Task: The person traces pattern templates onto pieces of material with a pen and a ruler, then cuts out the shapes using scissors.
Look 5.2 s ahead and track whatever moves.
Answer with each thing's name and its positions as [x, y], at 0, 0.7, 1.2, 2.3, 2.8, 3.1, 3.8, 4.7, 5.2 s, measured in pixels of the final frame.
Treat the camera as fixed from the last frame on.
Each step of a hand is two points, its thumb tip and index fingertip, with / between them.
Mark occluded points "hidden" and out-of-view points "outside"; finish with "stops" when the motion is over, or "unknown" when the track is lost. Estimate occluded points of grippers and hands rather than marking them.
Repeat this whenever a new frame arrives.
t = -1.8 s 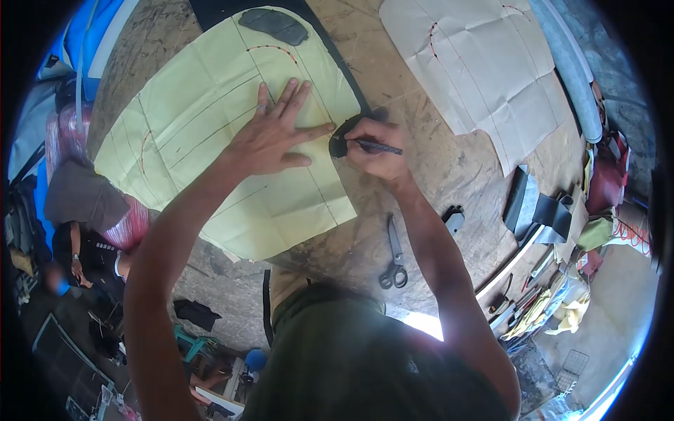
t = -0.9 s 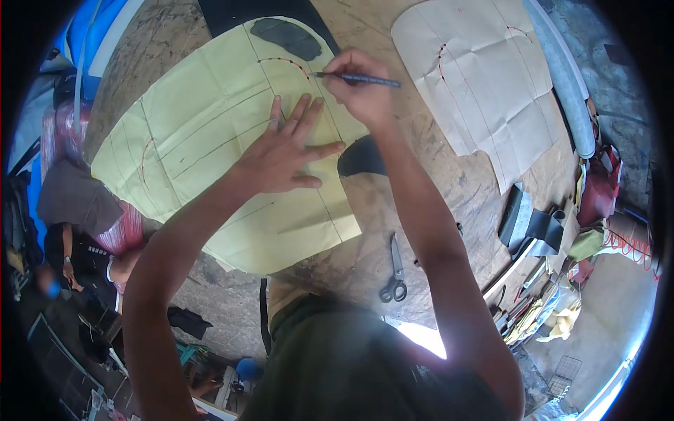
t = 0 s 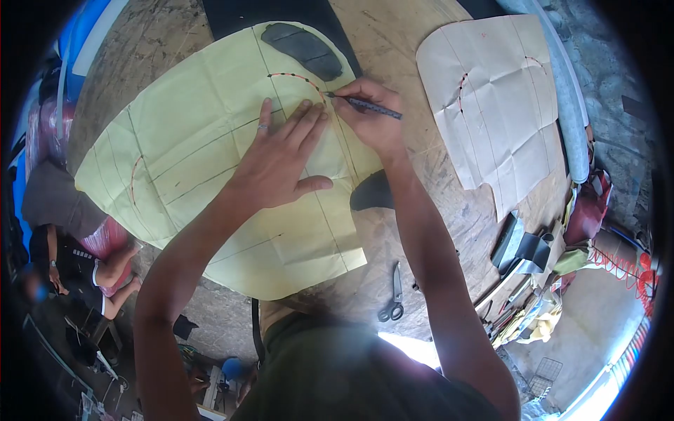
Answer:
black pen: [366, 105] [357, 85] [348, 77] [316, 52] [307, 48] [303, 49] [290, 7] [364, 15] [456, 241]
left hand: [327, 179]/[327, 127] [319, 154]/[308, 99] [324, 149]/[302, 95] unknown
right hand: [340, 103]/[340, 99] [329, 87]/[329, 82] [320, 81]/[319, 75] [294, 69]/[288, 65] [282, 67]/[276, 64] [281, 67]/[276, 63] [262, 20]/[259, 17] [295, 12]/[296, 3] [457, 258]/[475, 232]

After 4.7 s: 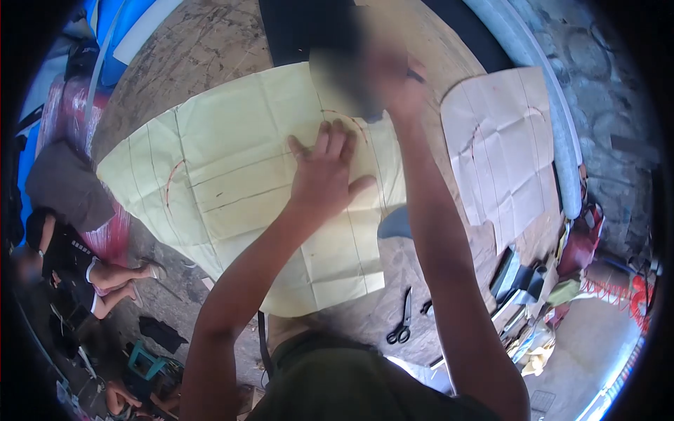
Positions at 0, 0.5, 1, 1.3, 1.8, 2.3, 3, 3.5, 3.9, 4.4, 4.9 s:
black pen: [414, 75] [462, 270] [475, 253] stops
black-handled scissors: [403, 321] [403, 321] [403, 321] [405, 322] [413, 326] [464, 199] [446, 188] [443, 188] [437, 192] [432, 194] [425, 195]
left hand: [369, 175]/[345, 132] [378, 173]/[370, 135] [382, 193]/[406, 165] [385, 206]/[411, 185] [383, 215]/[408, 204] [380, 211]/[406, 200] [377, 211]/[402, 201] [377, 215]/[404, 204] stops
right hand: [364, 63]/[364, 54] [463, 284]/[479, 261] [479, 281]/[492, 270] [417, 340]/[420, 338] [422, 346]/[425, 325] [494, 211]/[472, 197] [477, 191]/[449, 183] [475, 190]/[448, 184] [469, 193]/[440, 188] [462, 196]/[433, 188] [457, 194]/[429, 190]

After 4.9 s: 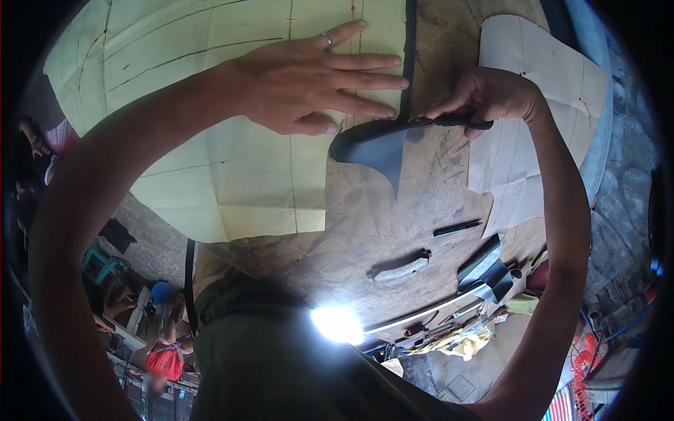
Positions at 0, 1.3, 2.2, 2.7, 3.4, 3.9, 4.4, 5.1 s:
black-handled scissors: [423, 122] [415, 122] [452, 149] [421, 111] [412, 83] [413, 78] [421, 58] [432, 43]
left hand: [333, 122]/[384, 113] [332, 122]/[384, 113] [354, 124]/[404, 105] [376, 69]/outside [363, 87]/[395, 19] [364, 84]/[393, 22] [362, 83]/[391, 24] [361, 82]/[388, 26]
right hand: [473, 139]/[432, 116] [463, 134]/[419, 116] [446, 189]/[460, 148] [426, 148]/[431, 110] [401, 123]/[418, 82] [405, 120]/[420, 75] [420, 94]/[426, 59] [435, 76]/[433, 36]

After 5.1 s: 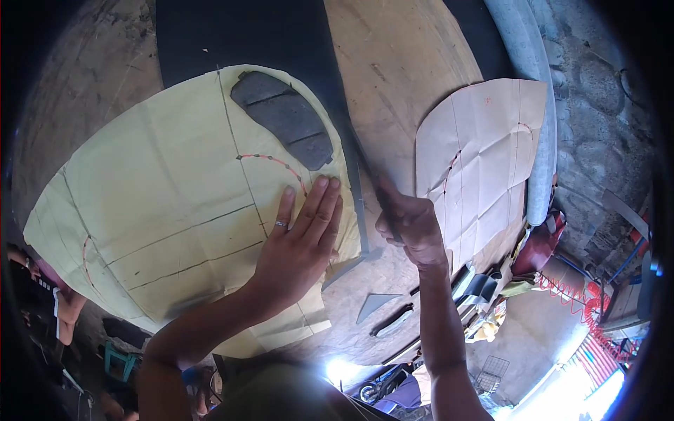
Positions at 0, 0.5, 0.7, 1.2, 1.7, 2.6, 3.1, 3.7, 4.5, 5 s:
black-handled scissors: [374, 179] [373, 157] [374, 149] [367, 119] [362, 92] [340, 66] [327, 52] [297, 43] [247, 48] [415, 299]
left hand: [329, 249]/[337, 201] [326, 243]/[336, 202] [326, 249]/[336, 198] [321, 238]/[333, 201] [328, 249]/[336, 200] [323, 242]/[334, 199] [320, 242]/[333, 202] [320, 240]/[330, 201] [322, 245]/[333, 200] [331, 252]/[343, 212]
right hand: [381, 219]/[374, 177] [385, 201]/[374, 156] [390, 196]/[379, 150] [399, 170]/[377, 121] [388, 130]/[367, 89] unknown

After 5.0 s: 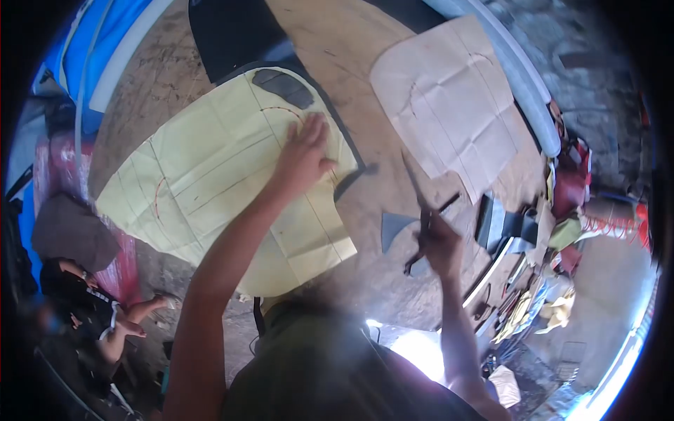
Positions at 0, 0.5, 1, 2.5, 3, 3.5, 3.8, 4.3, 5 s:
black pen: [449, 203] [449, 203] [449, 203] [344, 224] [489, 219] hidden hidden hidden hidden
black-handled scissors: [422, 205] [397, 294] [403, 291] stops
yellow paper pattern template: [232, 181] [232, 181] [232, 181] [231, 182] [294, 240] [473, 169] [481, 153] [473, 144] [487, 147]
dark gray brake pad weight: [283, 86] [290, 89] [356, 108] stops
curved black material piece: [324, 97] [324, 97] [324, 97] [324, 97] [324, 97] [324, 97] [324, 97] [291, 114] [236, 176]
left hand: [330, 163]/[326, 126] [271, 92]/[294, 75] [340, 99]/[371, 96] [115, 253]/[122, 248] [89, 294]/[89, 276] [493, 0]/[495, 5] [499, 59]/[493, 56] [298, 71]/[302, 58] [234, 250]/[221, 235]
right hand: [421, 238]/[425, 209] [397, 317]/[401, 314] [415, 310]/[415, 303] [331, 243]/[344, 235] [447, 277]/[473, 262] [562, 301]/[575, 296] [549, 296]/[552, 293] [531, 267]/[530, 270] [324, 204]/[331, 198]

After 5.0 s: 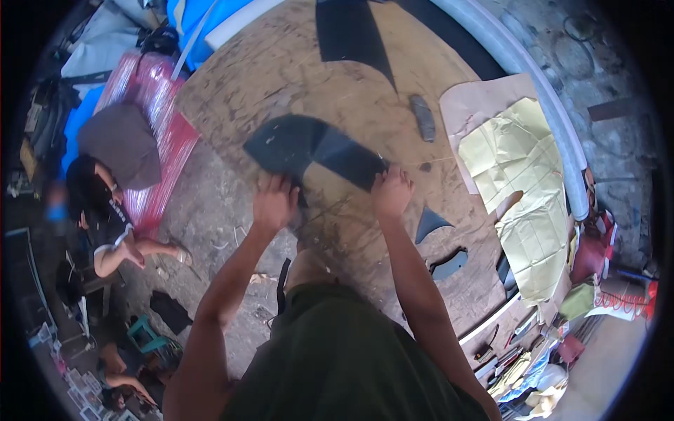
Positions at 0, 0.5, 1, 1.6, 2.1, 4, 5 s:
black pen: hidden [372, 171] [357, 210] [408, 232] hidden [353, 148] [464, 339]
curved black material piece: [311, 142] [292, 163] [261, 212] [349, 141] [338, 133] [333, 137] [333, 137]
left hand: [294, 184]/[288, 169] [227, 181]/[228, 174] [192, 177]/[198, 170] [325, 109]/[328, 94] [306, 127]/[310, 101] unknown
right hand: [382, 176]/[390, 172] [365, 187]/[368, 185] [332, 232]/[335, 225] [387, 223]/[385, 221] [376, 139]/[375, 130] [346, 133]/[349, 133] [465, 335]/[473, 336]

